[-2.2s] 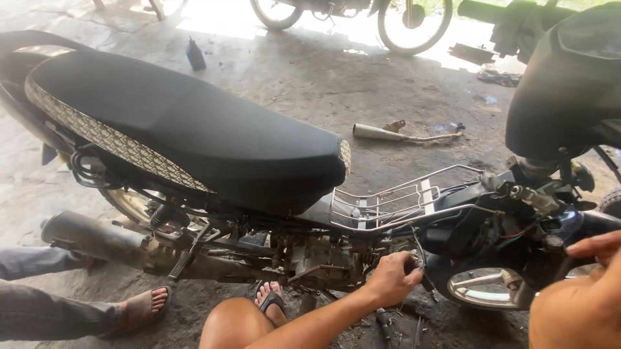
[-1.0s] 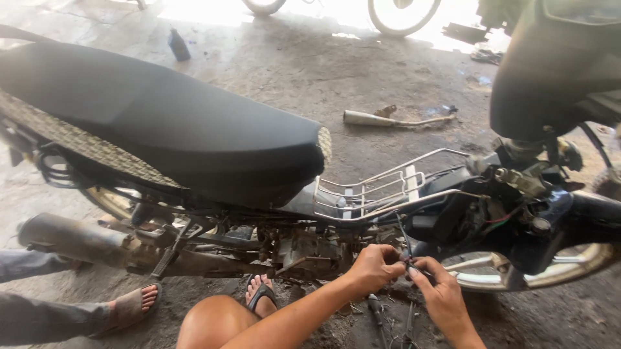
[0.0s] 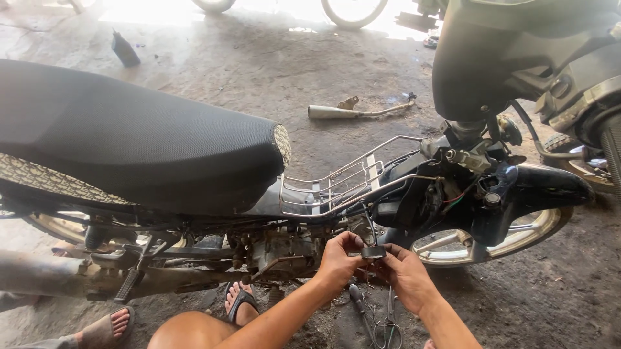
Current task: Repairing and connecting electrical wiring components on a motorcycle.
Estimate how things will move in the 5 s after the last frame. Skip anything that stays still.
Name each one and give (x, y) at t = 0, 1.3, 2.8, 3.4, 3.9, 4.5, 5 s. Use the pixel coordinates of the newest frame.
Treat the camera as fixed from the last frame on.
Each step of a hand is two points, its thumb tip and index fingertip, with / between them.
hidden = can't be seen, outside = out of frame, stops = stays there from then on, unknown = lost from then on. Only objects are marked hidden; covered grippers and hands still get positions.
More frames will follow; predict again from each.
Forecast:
thin wire lead with connector: (390, 291) (384, 285) hidden hidden hidden hidden (360, 260)
left hand: (372, 254)/(363, 247) (361, 262)/(369, 235) (363, 252)/(359, 252) (368, 254)/(368, 256) (362, 255)/(364, 252) (362, 247)/(364, 247) (366, 251)/(366, 259)
right hand: (383, 249)/(375, 250) (379, 253)/(372, 246) (366, 263)/(372, 256) (369, 265)/(378, 251) (367, 258)/(367, 257) (355, 289)/(347, 281) (375, 256)/(367, 253)

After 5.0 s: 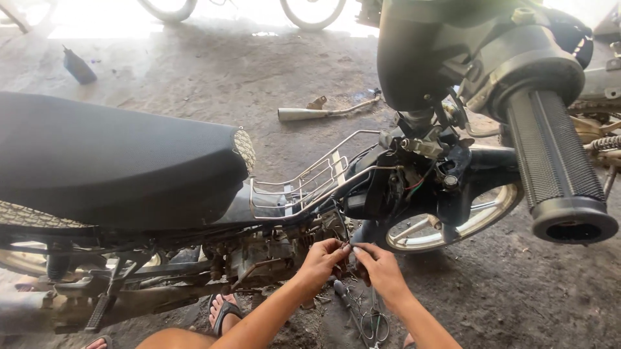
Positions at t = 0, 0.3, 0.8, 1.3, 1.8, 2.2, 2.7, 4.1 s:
black sleeved motorcycle cable: (343, 224) (343, 223) (345, 218) (352, 214) stops
left hand: (348, 246)/(349, 254) (348, 250)/(347, 255) (350, 249)/(351, 237) (347, 245)/(341, 241) (326, 234)/(320, 236) (322, 238)/(321, 237) (329, 242)/(327, 241) (327, 242)/(326, 242)
right hand: (357, 250)/(350, 249) (354, 247)/(350, 247) (354, 240)/(354, 238) (373, 259)/(378, 258) (343, 320)/(347, 316) (355, 311)/(360, 301) (354, 308)/(362, 303) (366, 310)/(368, 306)

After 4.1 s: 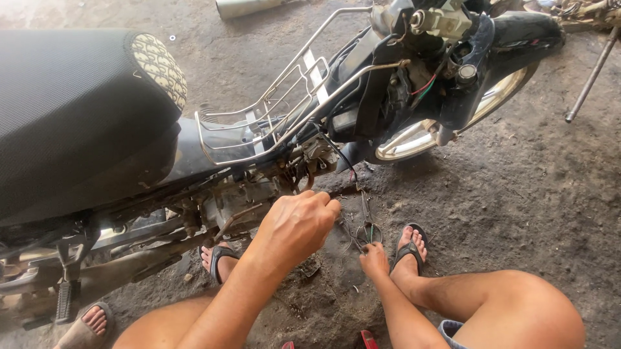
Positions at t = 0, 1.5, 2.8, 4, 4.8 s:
thin wire lead with connector: hidden (337, 239) (328, 205) (302, 216) (304, 179)
left hand: (323, 216)/(322, 216) (331, 248)/(333, 238) (326, 196)/(331, 201) (293, 161)/(302, 158) (298, 167)/(306, 164)
right hand: (362, 255)/(363, 250) (335, 289)/(329, 264) (357, 267)/(346, 265) (342, 271)/(348, 269) (365, 244)/(374, 240)

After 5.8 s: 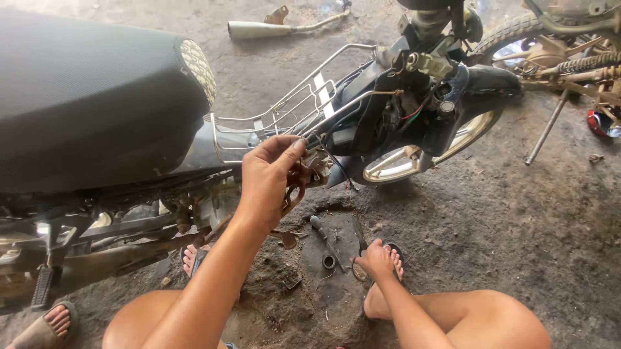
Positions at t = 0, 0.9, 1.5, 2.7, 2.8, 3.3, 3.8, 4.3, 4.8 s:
metal scissors: (362, 248) (402, 228) (393, 224) stops
thin wire lead with connector: (299, 179) (355, 209) (359, 233) (367, 238) (367, 238) (368, 239) (368, 241) (361, 250) (358, 252)
left hand: (299, 144)/(303, 144) (365, 205)/(369, 200) (366, 219)/(370, 211) (372, 223)/(374, 214) (372, 222)/(372, 213) (374, 220)/(371, 216) (370, 223)/(371, 221) (363, 224)/(369, 224) (367, 224)/(373, 228)
right hand: (354, 259)/(379, 245) (385, 230)/(401, 216) (375, 234)/(397, 214) (378, 234)/(399, 214) (380, 233)/(400, 214) (380, 234)/(398, 214) (376, 233)/(398, 213) (373, 233)/(393, 212) (379, 233)/(396, 211)

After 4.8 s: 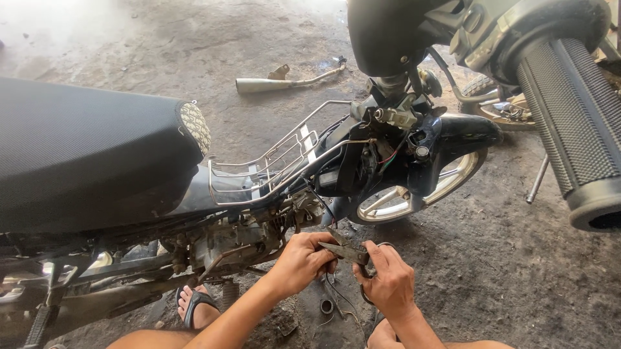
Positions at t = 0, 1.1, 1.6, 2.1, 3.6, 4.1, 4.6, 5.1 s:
metal scissors: (354, 255) (355, 255) (357, 256) (413, 226) (361, 242) (349, 230) (347, 228) (343, 230)
thin wire lead with connector: (329, 278) (325, 278) (326, 277) (331, 283) (329, 243) (329, 236) (330, 232) (325, 240)
left hand: (338, 251)/(343, 256) (333, 251)/(337, 254) (337, 250)/(340, 254) (341, 262)/(345, 268) (331, 238)/(327, 228) (328, 233)/(322, 230) (318, 233)/(328, 217) (318, 237)/(317, 231)
right hand: (354, 261)/(368, 240) (353, 260)/(367, 241) (355, 262)/(368, 242) (396, 227)/(411, 231) (347, 249)/(345, 249) (339, 234)/(338, 236) (338, 232)/(337, 232) (333, 239)/(326, 237)

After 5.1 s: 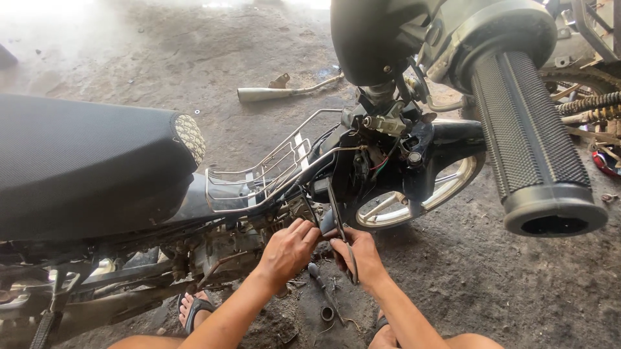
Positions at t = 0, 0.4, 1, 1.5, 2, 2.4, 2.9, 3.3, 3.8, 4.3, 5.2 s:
metal scissors: (342, 233) (328, 237) (330, 237) (330, 234) (333, 235) (335, 234) (336, 236) (339, 235) (336, 235) (339, 236) (344, 239)
thin wire lead with connector: (323, 242) (316, 251) (317, 249) (317, 251) (318, 250) (319, 251) (318, 253) (320, 249) (319, 248) (320, 250) (316, 256)
left hand: (316, 239)/(315, 233) (309, 239)/(310, 244) (299, 254)/(310, 234) (308, 237)/(307, 235) (315, 241)/(309, 240) (312, 247)/(307, 227) (312, 236)/(310, 233) (300, 242)/(309, 233) (313, 234)/(312, 233) (306, 246)/(312, 232) (308, 234)/(317, 241)

